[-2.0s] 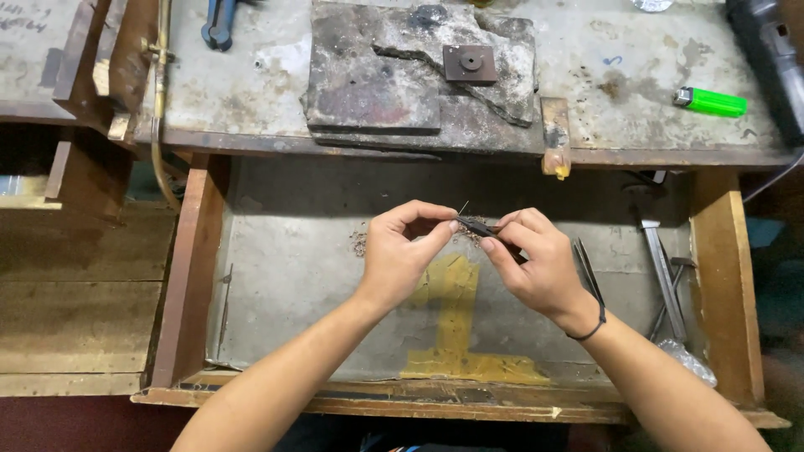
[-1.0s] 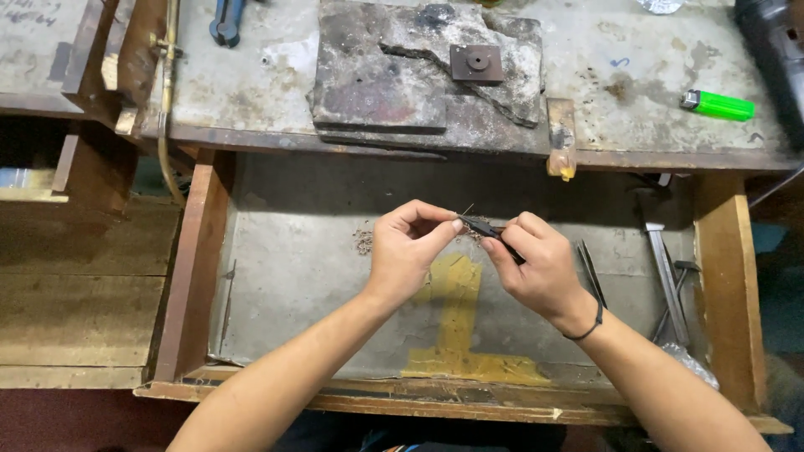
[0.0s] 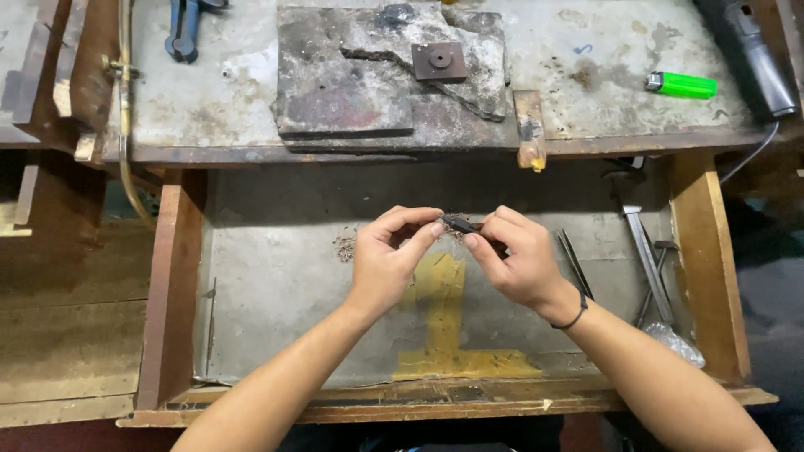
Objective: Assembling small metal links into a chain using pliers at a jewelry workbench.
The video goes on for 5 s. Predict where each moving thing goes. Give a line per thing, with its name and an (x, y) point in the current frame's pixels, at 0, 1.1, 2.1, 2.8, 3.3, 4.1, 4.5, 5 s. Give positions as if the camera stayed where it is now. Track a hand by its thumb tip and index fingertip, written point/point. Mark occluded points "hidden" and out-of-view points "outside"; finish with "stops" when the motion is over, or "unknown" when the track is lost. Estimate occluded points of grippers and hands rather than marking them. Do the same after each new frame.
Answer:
small dark pliers: (472, 230) (481, 224) (490, 222) (476, 215) (481, 211) (468, 229) (472, 225) (467, 234)
thin metal wire link piece: (441, 218) (448, 219) (457, 214) (459, 235) (461, 232) (458, 237) (454, 228) (446, 221)
left hand: (441, 227)/(440, 213) (444, 230)/(444, 209) (454, 243)/(451, 207) (448, 250)/(457, 211) (451, 237)/(455, 226) (453, 232)/(455, 223) (454, 228)/(455, 216) (442, 224)/(441, 210)
right hand: (469, 232)/(486, 254) (477, 227)/(489, 242) (476, 230)/(499, 242) (468, 234)/(472, 239) (467, 229)/(467, 237) (460, 249)/(465, 255) (463, 242)/(463, 254) (471, 240)/(463, 258)

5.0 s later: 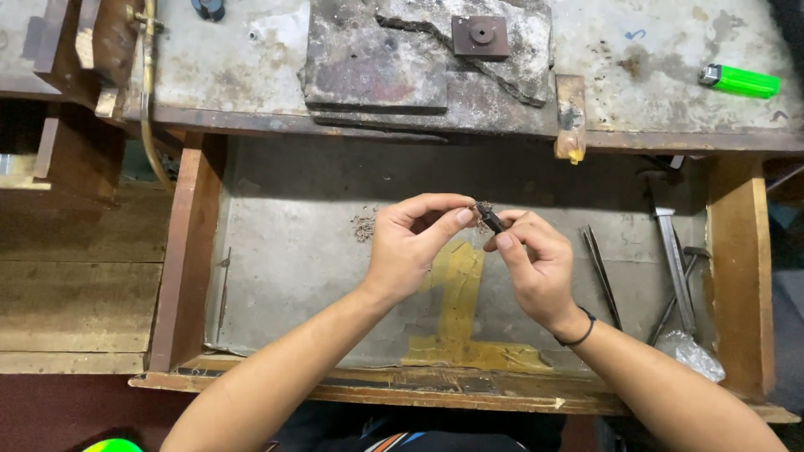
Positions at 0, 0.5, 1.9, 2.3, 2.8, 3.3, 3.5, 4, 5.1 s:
small dark pliers: (495, 225) (495, 225) (495, 245) (497, 243) (494, 232) (499, 231) (498, 229) (501, 229) (499, 238)
thin metal wire link piece: (475, 208) (474, 208) (481, 212) (480, 212) (475, 208) (478, 210) (477, 209) (472, 208) (484, 226)
left hand: (472, 212)/(472, 197) (473, 211)/(472, 196) (471, 216)/(478, 202) (473, 216)/(482, 200) (469, 215)/(471, 201) (470, 212)/(477, 199) (470, 211)/(474, 198) (467, 216)/(468, 200) (481, 231)/(485, 217)
right hand: (500, 231)/(488, 249) (502, 232)/(488, 251) (513, 240)/(515, 276) (514, 238)/(515, 276) (506, 238)/(509, 274) (514, 229)/(519, 267) (511, 232)/(519, 268) (500, 231)/(509, 261) (507, 239)/(518, 272)

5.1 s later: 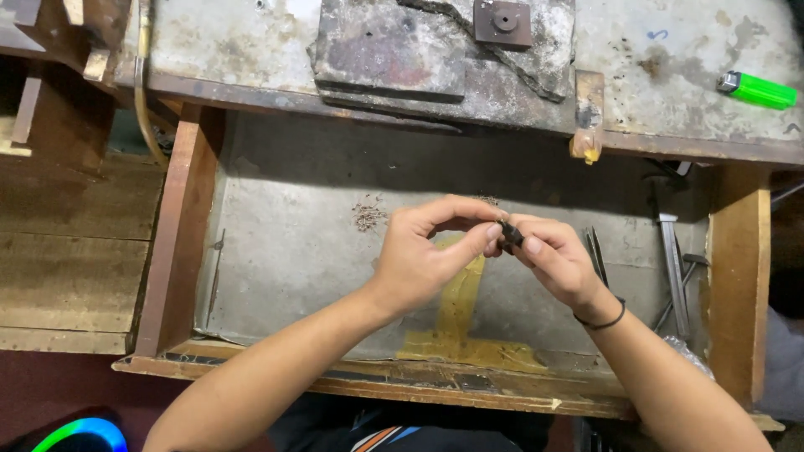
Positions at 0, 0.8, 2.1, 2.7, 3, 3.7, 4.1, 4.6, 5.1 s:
small dark pliers: (513, 236) (522, 263) (531, 292) (530, 292) (498, 283) (488, 235) (496, 228) (495, 219) (524, 195)
thin metal wire link piece: (500, 222) (511, 246) (513, 280) (512, 282) (490, 221) (474, 240) (477, 238) (481, 234) hidden
left hand: (498, 228)/(503, 213) (505, 245)/(516, 230) (511, 282)/(527, 267) (512, 284)/(528, 270) (486, 222)/(495, 212) (472, 240)/(474, 233) (473, 240)/(474, 236) (476, 237)/(483, 230) (429, 201)/(431, 192)
right hand: (522, 237)/(529, 271) (541, 255)/(556, 284) (540, 276)/(534, 307) (539, 277)/(548, 293) (500, 291)/(527, 289) (485, 243)/(504, 251) (488, 239)/(509, 246) (482, 235)/(498, 240) (518, 207)/(529, 216)

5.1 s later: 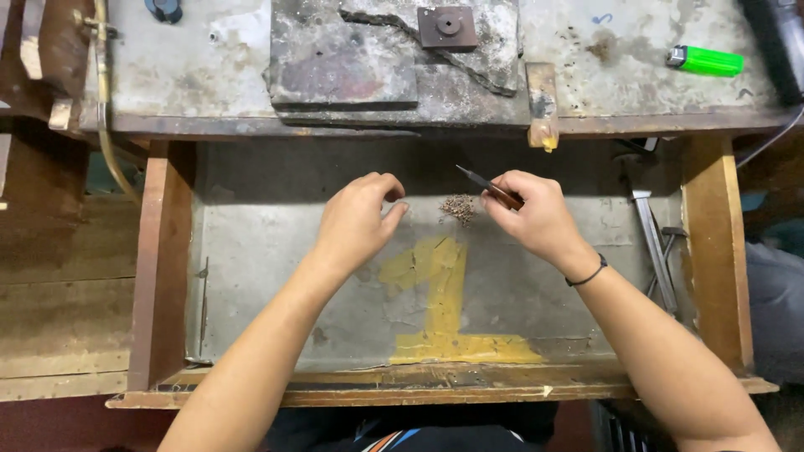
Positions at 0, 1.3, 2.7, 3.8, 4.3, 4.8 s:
small dark pliers: (492, 188) (481, 200) (476, 204) (464, 228) (479, 208) (485, 202)
thin metal wire link piece: hidden hidden hidden (448, 238) (465, 254) (462, 231)
left hand: (400, 205)/(401, 196) (370, 223)/(367, 227) (393, 198)/(401, 189) (450, 241)/(458, 229) (459, 257)/(465, 245) (455, 242)/(462, 221)
right hand: (488, 200)/(500, 209) (478, 211)/(489, 217) (474, 214)/(487, 220) (458, 237)/(478, 243) (455, 229)/(484, 235) (465, 225)/(495, 234)

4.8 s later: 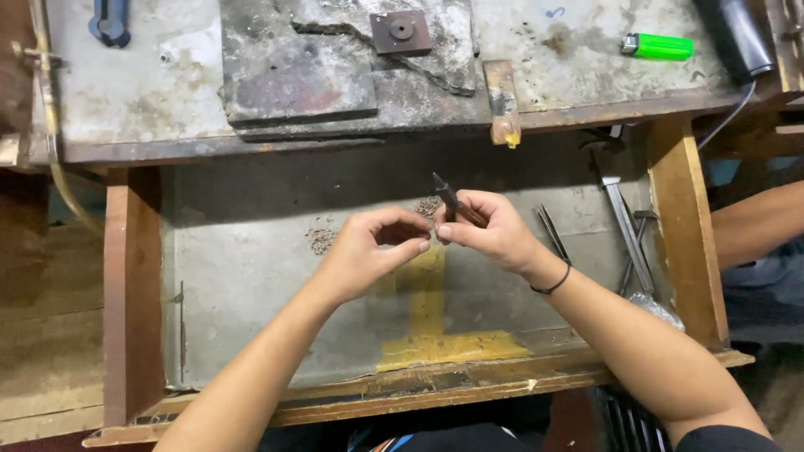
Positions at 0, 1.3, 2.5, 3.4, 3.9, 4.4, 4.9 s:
thin metal wire link piece: (432, 235) (408, 198) (407, 201) (408, 198) (408, 201) (413, 203) (414, 203)
left hand: (426, 246)/(431, 225) (405, 209)/(398, 198) (403, 210)/(399, 201) (401, 210)/(399, 200) (401, 209)/(399, 201) (408, 213)/(407, 198) (407, 213)/(407, 193)
right hand: (435, 229)/(465, 235) (440, 213)/(459, 228) (444, 209)/(460, 224) (448, 205)/(462, 220) (444, 209)/(459, 222) stops

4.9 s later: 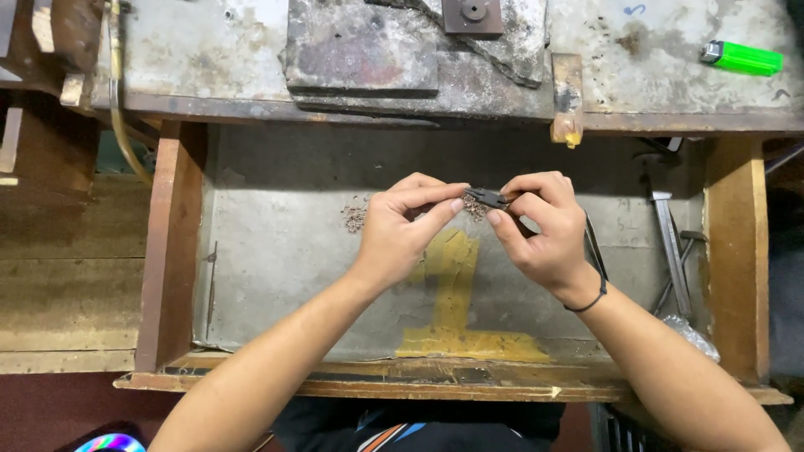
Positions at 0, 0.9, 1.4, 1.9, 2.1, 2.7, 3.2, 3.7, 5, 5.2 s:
thin metal wire link piece: (467, 193) (470, 197) (481, 198) (477, 213) (472, 214) (475, 214) (477, 215) (477, 210) (469, 198) (469, 198)
left hand: (461, 203)/(464, 183) (469, 212)/(467, 184) (472, 216)/(476, 183) (464, 229)/(480, 182) (460, 221)/(477, 178) (470, 216)/(476, 202) (474, 215)/(478, 206) (474, 214)/(478, 197) (465, 200)/(468, 184) (467, 201)/(469, 187)
right hand: (492, 207)/(507, 224) (493, 206)/(512, 221) (500, 202)/(519, 223) (483, 213)/(498, 225) (482, 217)/(490, 219) (478, 220)/(483, 216) (475, 227)/(485, 227) (476, 225)/(484, 224) (493, 211)/(505, 237) (491, 212)/(507, 239)

